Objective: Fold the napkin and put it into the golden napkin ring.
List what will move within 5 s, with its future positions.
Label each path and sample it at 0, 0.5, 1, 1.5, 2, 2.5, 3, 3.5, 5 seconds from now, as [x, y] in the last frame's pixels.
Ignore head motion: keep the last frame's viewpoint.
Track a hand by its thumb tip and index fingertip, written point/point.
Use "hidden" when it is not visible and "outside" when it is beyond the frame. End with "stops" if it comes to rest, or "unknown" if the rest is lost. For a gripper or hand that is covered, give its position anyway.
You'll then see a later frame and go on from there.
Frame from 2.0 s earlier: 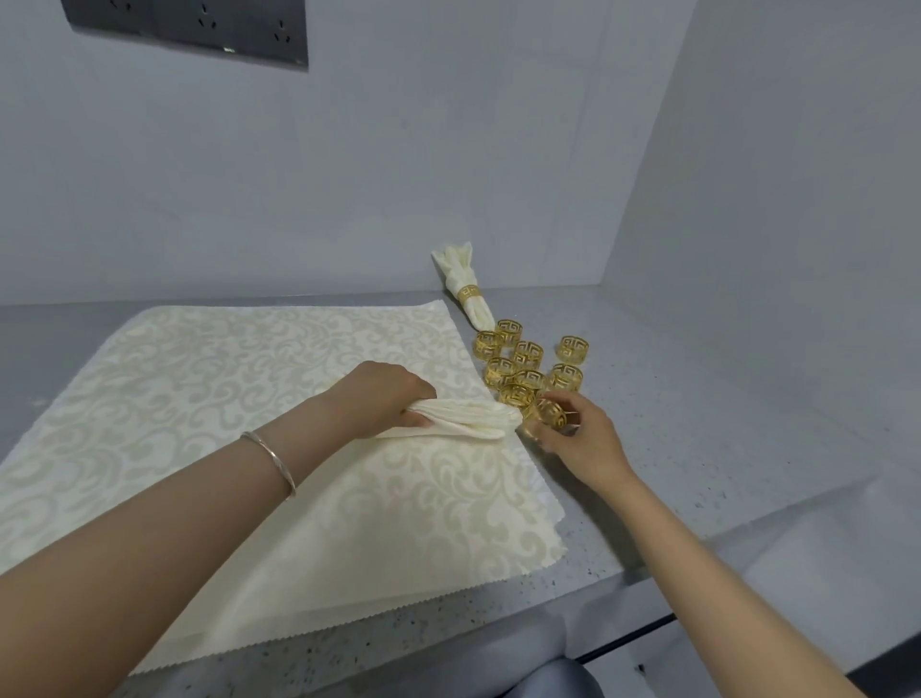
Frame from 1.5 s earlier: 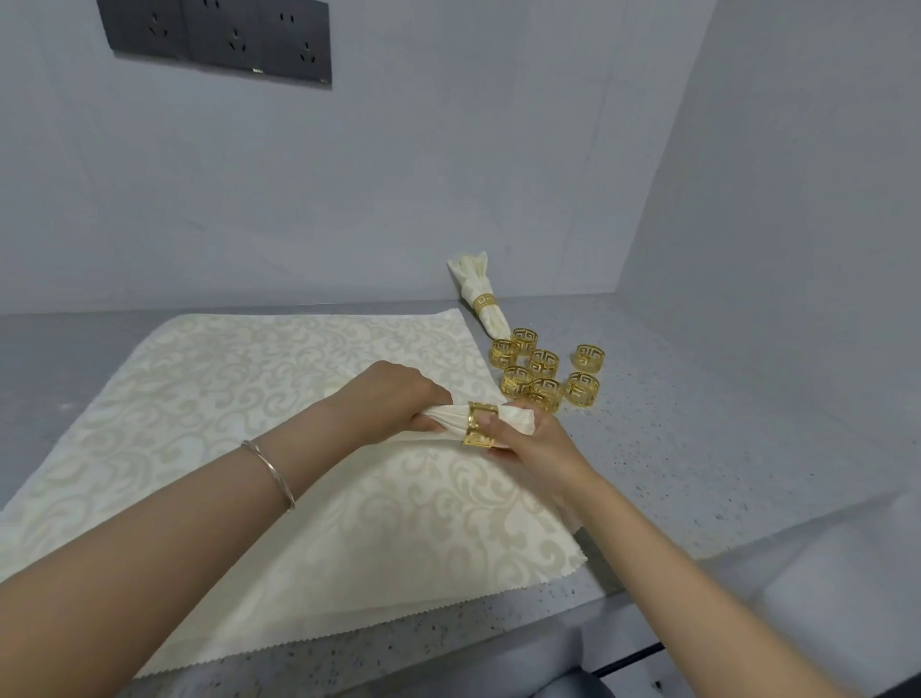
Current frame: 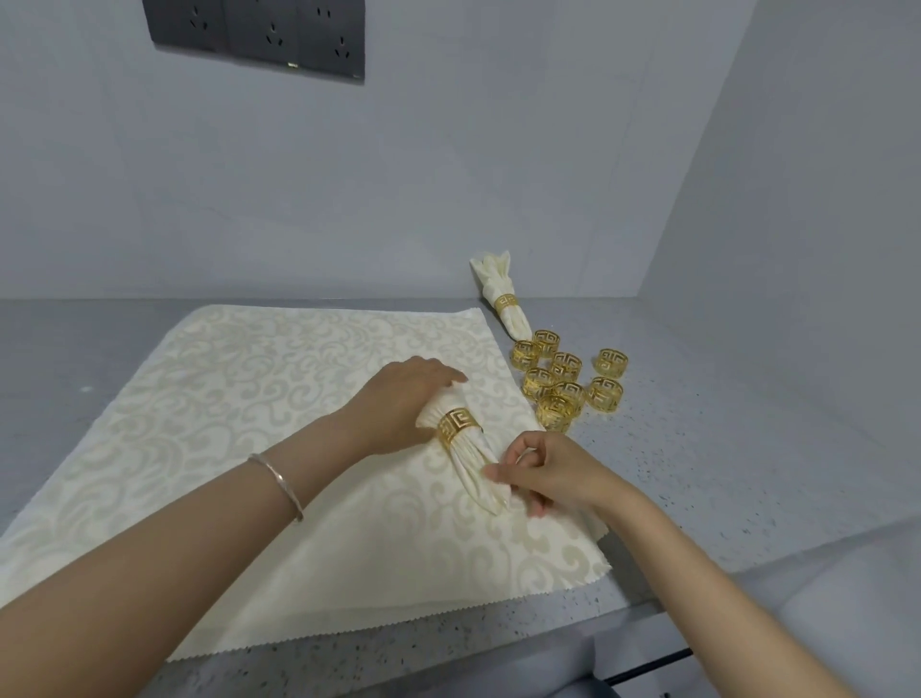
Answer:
cream napkin folded into a narrow fan: [460, 436] [465, 417] [471, 405] [502, 320] [551, 264] [536, 296] stops
golden napkin ring: [456, 426] [465, 411] [471, 411] [506, 331] [554, 270] [538, 303] stops
cream patterned napkin: [324, 427] [324, 427] [324, 427] [324, 427] [324, 427] [324, 427] [324, 427] [324, 427] [350, 434]
left hand: [447, 426]/[467, 378] [428, 382]/[413, 368] [462, 366]/[452, 379] [473, 299]/[480, 315] [492, 327]/[475, 311] [495, 330]/[476, 313] [493, 330]/[483, 312] [410, 467]/[405, 416] [217, 526]/[139, 561]
right hand: [481, 470]/[503, 470] [448, 404]/[474, 382] [479, 376]/[484, 393] [483, 327]/[510, 324] [540, 268]/[554, 272] [528, 299]/[541, 312] [532, 275]/[540, 267] [438, 461]/[438, 436] [466, 518]/[528, 524]

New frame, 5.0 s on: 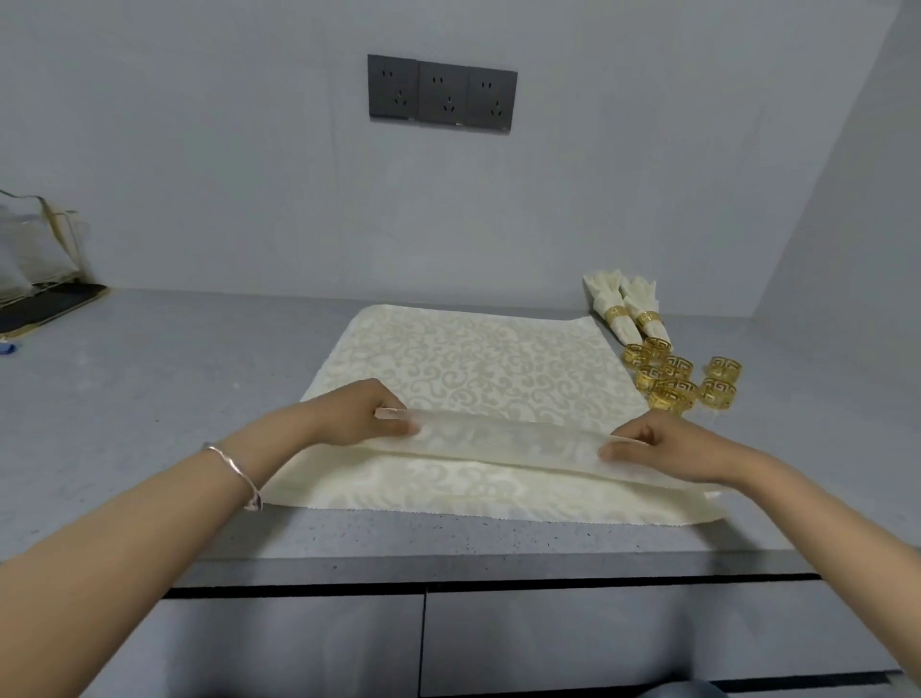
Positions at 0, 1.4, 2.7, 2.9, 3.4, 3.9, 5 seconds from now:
cream patterned napkin: [482, 406] [481, 408] [483, 394] [477, 391] [470, 391] [468, 392] [481, 387]
left hand: [421, 428]/[381, 438] [398, 335]/[398, 340] [445, 397]/[439, 371] [403, 393]/[395, 368] [373, 384]/[362, 377] [382, 380]/[363, 357] [399, 397]/[397, 373]
right hand: [597, 449]/[650, 457] [554, 351]/[559, 355] [518, 401]/[524, 379] [558, 405]/[568, 382] [550, 386]/[563, 367] [414, 354]/[434, 332] [471, 396]/[452, 391]

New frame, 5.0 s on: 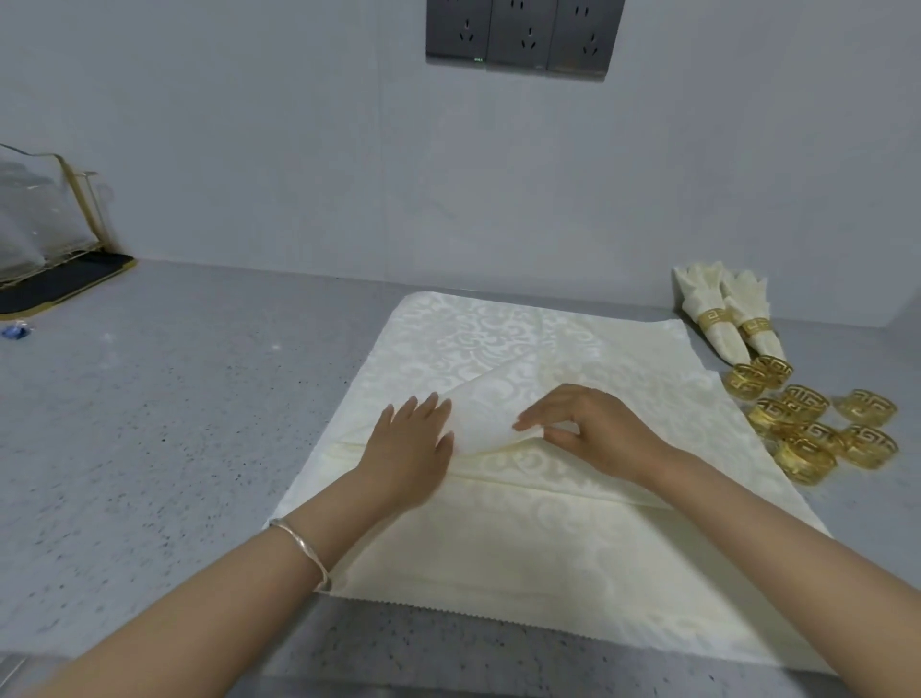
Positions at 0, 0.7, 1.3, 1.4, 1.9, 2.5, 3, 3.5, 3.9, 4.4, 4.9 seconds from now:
cream patterned napkin: [554, 425] [564, 424] [558, 426] [558, 426] [558, 426] [567, 432] [577, 432] [565, 434] [562, 429] stops
left hand: [448, 426]/[446, 391] [459, 413]/[461, 382] [465, 416]/[458, 378] [466, 416]/[459, 378] [473, 415]/[459, 373] [568, 430]/[528, 382] [567, 429]/[546, 382] [561, 421]/[557, 387] [563, 427]/[564, 392] [578, 440]/[561, 393] [576, 440]/[559, 395]
right hand: [539, 434]/[516, 426] [569, 464]/[535, 462] [480, 407]/[478, 378] [493, 401]/[495, 371] [537, 364]/[542, 342] [618, 389]/[645, 362] [699, 358]/[710, 358] [599, 470]/[576, 454] [594, 477]/[568, 482] [601, 407]/[600, 374] [712, 470]/[717, 433]

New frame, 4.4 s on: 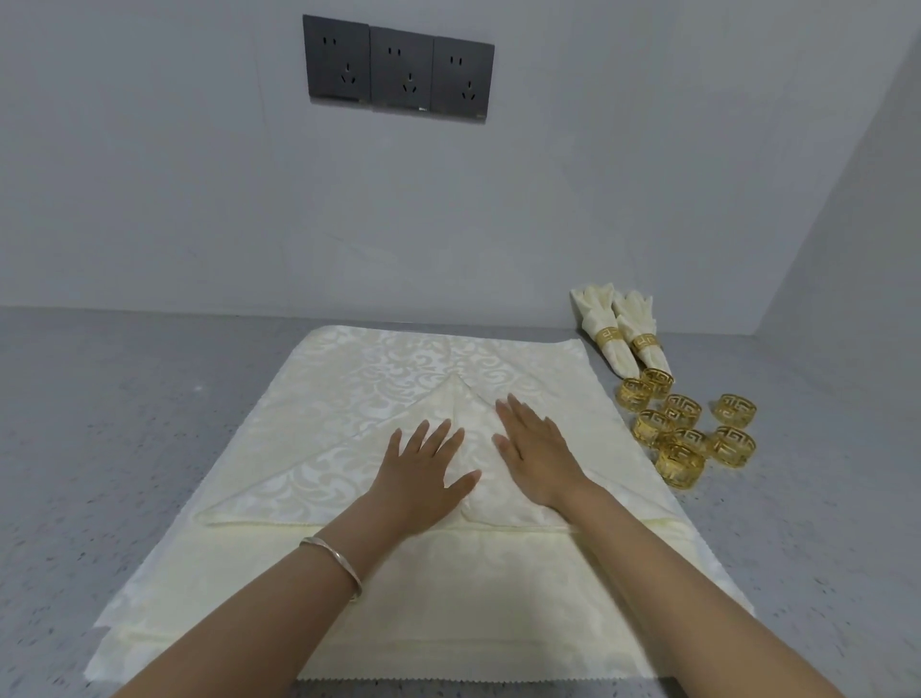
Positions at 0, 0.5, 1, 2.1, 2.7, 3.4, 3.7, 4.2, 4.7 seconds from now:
cream patterned napkin: [459, 461] [459, 461] [459, 461] [431, 446] [431, 445] [434, 448] [434, 448] [435, 456] [439, 474]
left hand: [475, 469]/[460, 422] [474, 469]/[459, 424] [486, 500]/[475, 452] [478, 482]/[463, 497] [478, 491]/[474, 430] [481, 500]/[466, 445] [480, 504]/[469, 438] [453, 437]/[460, 420] [365, 461]/[419, 455]
right hand: [498, 433]/[498, 400] [599, 486]/[605, 448] [535, 541]/[518, 486] [471, 372]/[477, 376] [477, 363]/[480, 356] [497, 508]/[476, 465] [519, 499]/[500, 456] [468, 518]/[450, 488] [505, 524]/[495, 520]

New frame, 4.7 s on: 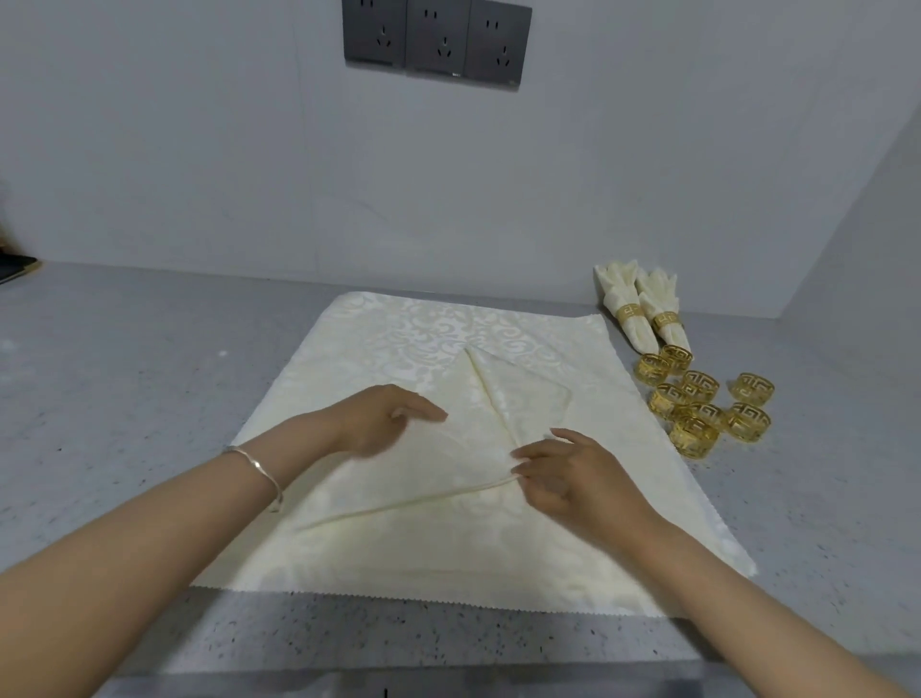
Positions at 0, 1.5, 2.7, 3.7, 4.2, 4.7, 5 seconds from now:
cream patterned napkin: [460, 432] [491, 434] [488, 431] [481, 426] [476, 419] [483, 422] [521, 449]
left hand: [393, 415]/[442, 413] [463, 383]/[438, 386] [484, 429]/[473, 392] [467, 435]/[484, 399] [478, 438]/[490, 407] [443, 370]/[437, 379] [484, 430]/[454, 404]
right hand: [523, 478]/[513, 475] [538, 409]/[549, 403] [501, 407]/[478, 390] [541, 427]/[546, 435] [518, 412]/[540, 422] [514, 413]/[539, 416] [527, 401]/[550, 389]

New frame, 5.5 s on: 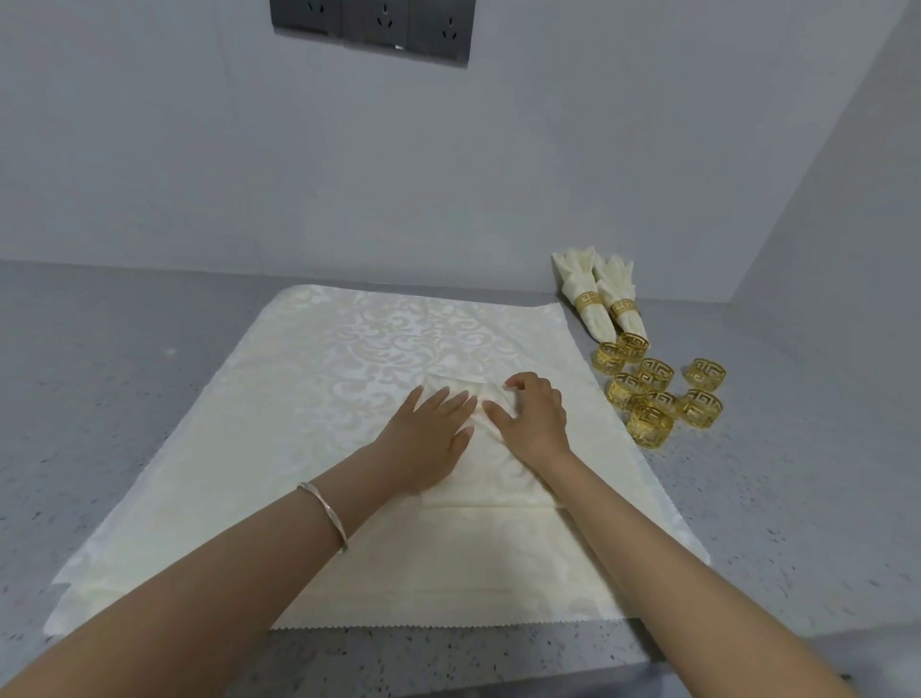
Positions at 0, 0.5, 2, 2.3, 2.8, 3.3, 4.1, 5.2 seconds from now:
cream patterned napkin: [482, 449] [486, 449] [481, 425] [482, 428] [472, 424] [484, 395] [480, 458] [496, 439]
left hand: [468, 424]/[474, 388] [466, 428]/[474, 390] [455, 417]/[436, 426] [454, 412]/[483, 375] [448, 421]/[475, 402] [457, 387]/[460, 340] [483, 510]/[485, 428] [482, 412]/[437, 387]
right hand: [488, 399]/[505, 383] [553, 475]/[530, 450] [517, 457]/[505, 429] [514, 456]/[503, 431] [492, 469]/[494, 427] [512, 409]/[504, 420] [513, 440]/[512, 440] [508, 459]/[524, 459]

